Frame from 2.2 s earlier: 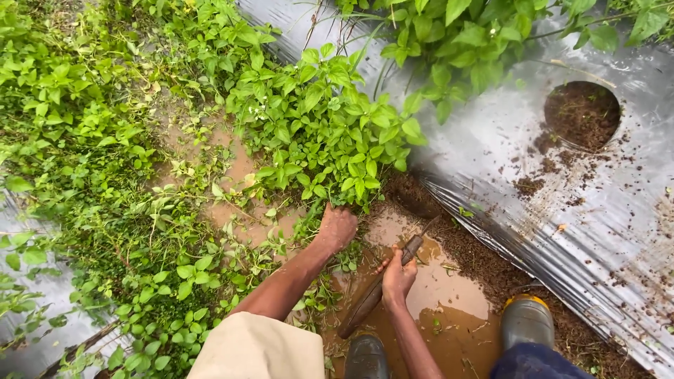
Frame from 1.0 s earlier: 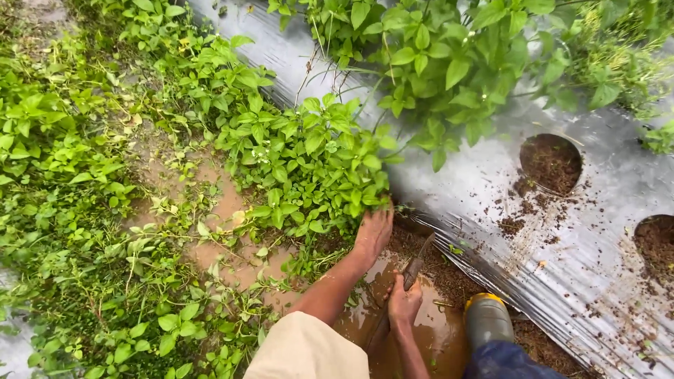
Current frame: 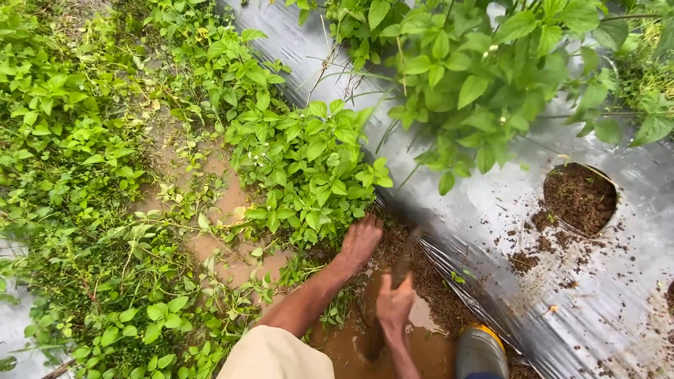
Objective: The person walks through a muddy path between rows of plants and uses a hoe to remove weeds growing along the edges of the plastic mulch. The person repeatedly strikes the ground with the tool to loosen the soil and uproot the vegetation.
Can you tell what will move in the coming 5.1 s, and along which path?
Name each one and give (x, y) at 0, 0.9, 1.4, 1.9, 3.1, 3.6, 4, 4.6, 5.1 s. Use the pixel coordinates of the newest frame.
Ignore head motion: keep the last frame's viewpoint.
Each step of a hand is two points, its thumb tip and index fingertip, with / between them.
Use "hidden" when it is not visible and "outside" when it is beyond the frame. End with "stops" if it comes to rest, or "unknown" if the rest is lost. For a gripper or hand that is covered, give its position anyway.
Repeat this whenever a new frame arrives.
small hand hoe with wooden handle: (395, 284) (399, 282) (403, 280) (405, 267) (408, 281) (406, 290) (403, 293) (387, 301) (374, 309)
left hand: (369, 232)/(375, 223) (367, 237)/(373, 226) (363, 239)/(375, 232) (367, 235)/(369, 229) (359, 246)/(368, 238) (357, 263)/(370, 238) (351, 261)/(360, 243) (358, 253)/(353, 255) (354, 256)/(350, 255)
right hand: (389, 275)/(391, 271) (390, 279)/(391, 281) (394, 273)/(396, 275) (396, 262)/(397, 263) (398, 273)/(399, 277) (401, 278)/(397, 277) (395, 282)/(392, 285) (380, 289)/(374, 295) (367, 299)/(363, 309)

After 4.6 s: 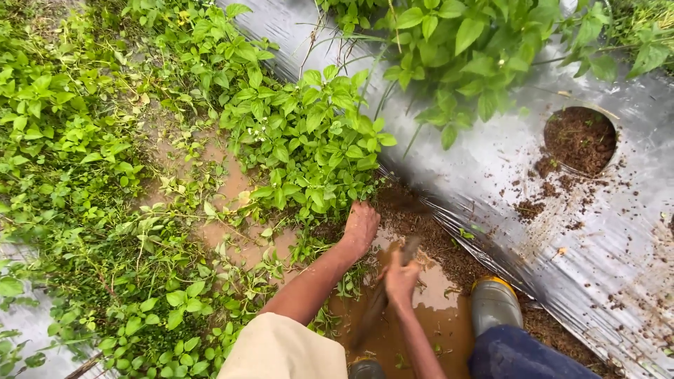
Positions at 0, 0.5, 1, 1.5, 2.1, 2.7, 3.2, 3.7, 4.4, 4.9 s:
small hand hoe with wooden handle: (400, 263) (388, 273) (402, 262) (398, 262) (362, 297) (411, 267) (426, 246) (418, 234) (401, 231) (405, 228)
clump of leafy green weeds: (333, 197) (330, 196) (326, 197) (319, 201) (287, 209) (316, 212) (316, 212) (316, 212) (327, 200) (325, 197)
left hand: (367, 222)/(362, 225) (364, 226)/(359, 226) (360, 223)/(355, 224) (351, 232)/(347, 231) (313, 265)/(306, 265) (388, 236)/(389, 238) (385, 210)/(396, 185) (362, 196)/(374, 179) (368, 200)/(370, 194) (363, 198)/(366, 194)
right hand: (392, 253)/(387, 260) (380, 265)/(378, 275) (398, 246)/(394, 254) (391, 250)/(389, 258) (356, 280)/(359, 284) (409, 255)/(398, 266) (414, 240)/(414, 239) (408, 226)/(408, 225) (393, 227)/(393, 225) (397, 229)/(396, 231)

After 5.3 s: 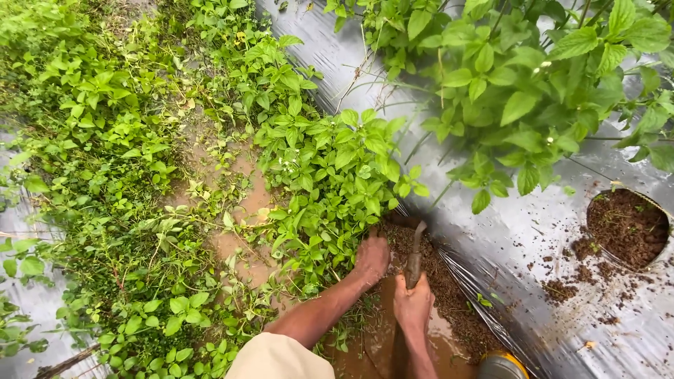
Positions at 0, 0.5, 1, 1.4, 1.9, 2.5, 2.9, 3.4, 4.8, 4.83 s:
small hand hoe with wooden handle: (411, 282) (408, 294) (409, 301) (407, 305) (403, 316) (407, 311) (399, 315) (411, 309) (409, 283) (411, 284)
clump of leafy green weeds: (339, 234) (335, 236) (335, 238) (332, 238) (329, 239) (318, 246) (312, 256) (323, 254) (334, 223) (334, 225)
left hand: (383, 244)/(384, 251) (375, 247)/(378, 259) (379, 250)/(382, 264) (383, 254)/(376, 259) (388, 264)/(371, 270) (357, 269)/(355, 277) (343, 284)/(343, 284) (389, 272)/(391, 260) (361, 237)/(374, 231) (363, 236)/(374, 231)
right hand: (403, 278)/(404, 282) (401, 282)/(399, 283) (402, 291)/(400, 288) (401, 297)/(394, 299) (397, 307)/(392, 312) (400, 301)/(398, 303) (393, 303)/(387, 308) (405, 296)/(402, 304) (401, 276)/(400, 282) (402, 276)/(402, 279)

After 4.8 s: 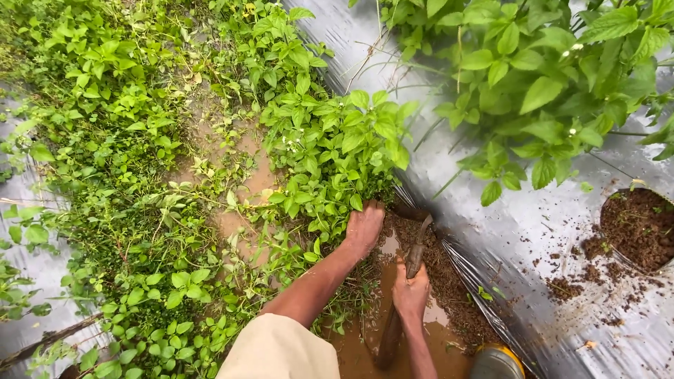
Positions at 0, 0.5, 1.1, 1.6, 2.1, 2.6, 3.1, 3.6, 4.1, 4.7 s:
small hand hoe with wooden handle: (411, 271) (412, 261) (413, 262) (411, 259) (419, 261) (431, 266) (406, 267) (407, 270) (415, 266) (422, 261)
left hand: (365, 221)/(377, 216) (370, 218)/(377, 224) (380, 211)/(388, 205) (374, 223)/(380, 211) (376, 220)/(381, 204) (370, 222)/(380, 204) (372, 222)/(378, 229) (369, 232)/(377, 221) (371, 223)/(376, 226) (368, 236)/(373, 234)
right hand: (402, 262)/(401, 265) (403, 256)/(403, 258) (407, 256)/(408, 258) (402, 259)/(404, 260) (410, 259)/(411, 258) (418, 257)/(418, 259) (403, 261)/(403, 262) (394, 263)/(394, 268) (406, 264)/(407, 266) (411, 253)/(411, 258)

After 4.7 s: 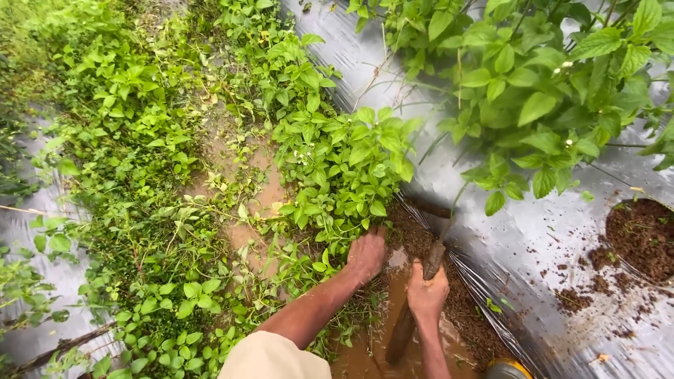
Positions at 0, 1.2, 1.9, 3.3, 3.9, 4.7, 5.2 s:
small hand hoe with wooden handle: (429, 272) (408, 261) (409, 257) (408, 280) (408, 281) (415, 305) (405, 309)
clump of leafy green weeds: (345, 223) (345, 215) (343, 215) (340, 225) (336, 234) (336, 243) (341, 244)
left hand: (375, 248)/(379, 246) (374, 238)/(377, 236) (376, 237)/(378, 249) (380, 241)/(376, 253) (375, 255)/(368, 270) (359, 280)/(361, 258) (377, 277)/(361, 257)
right hand: (417, 264)/(418, 269) (398, 253)/(399, 255) (401, 255)/(402, 255) (400, 274)/(398, 279) (400, 268)/(396, 275) (406, 294)/(401, 300) (398, 295)/(393, 306)

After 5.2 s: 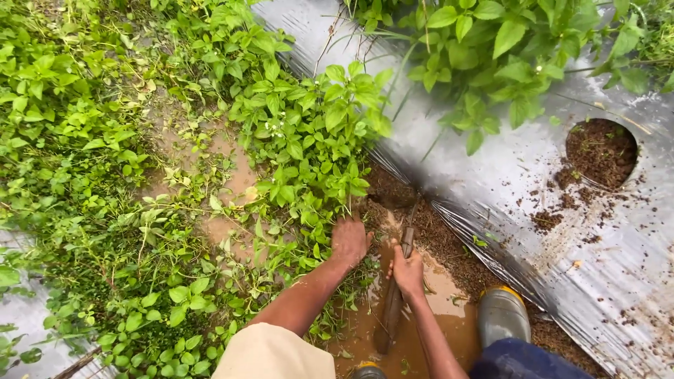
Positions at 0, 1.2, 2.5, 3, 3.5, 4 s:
small hand hoe with wooden handle: (403, 258) (395, 259) (364, 308) (380, 273) (378, 312) (399, 299)
clump of leafy green weeds: (329, 211) (324, 225) (297, 255) (298, 251) (297, 256) (305, 277)
left hand: (371, 235)/(351, 219) (373, 259)/(349, 255) (327, 296)/(318, 264) (357, 250)/(332, 237) (341, 269)/(340, 275) (353, 279)/(350, 271)
right hand: (394, 246)/(392, 258) (386, 246)/(383, 257) (354, 297)/(364, 294) (379, 253)/(377, 269) (369, 291)/(366, 313) (389, 272)/(388, 289)

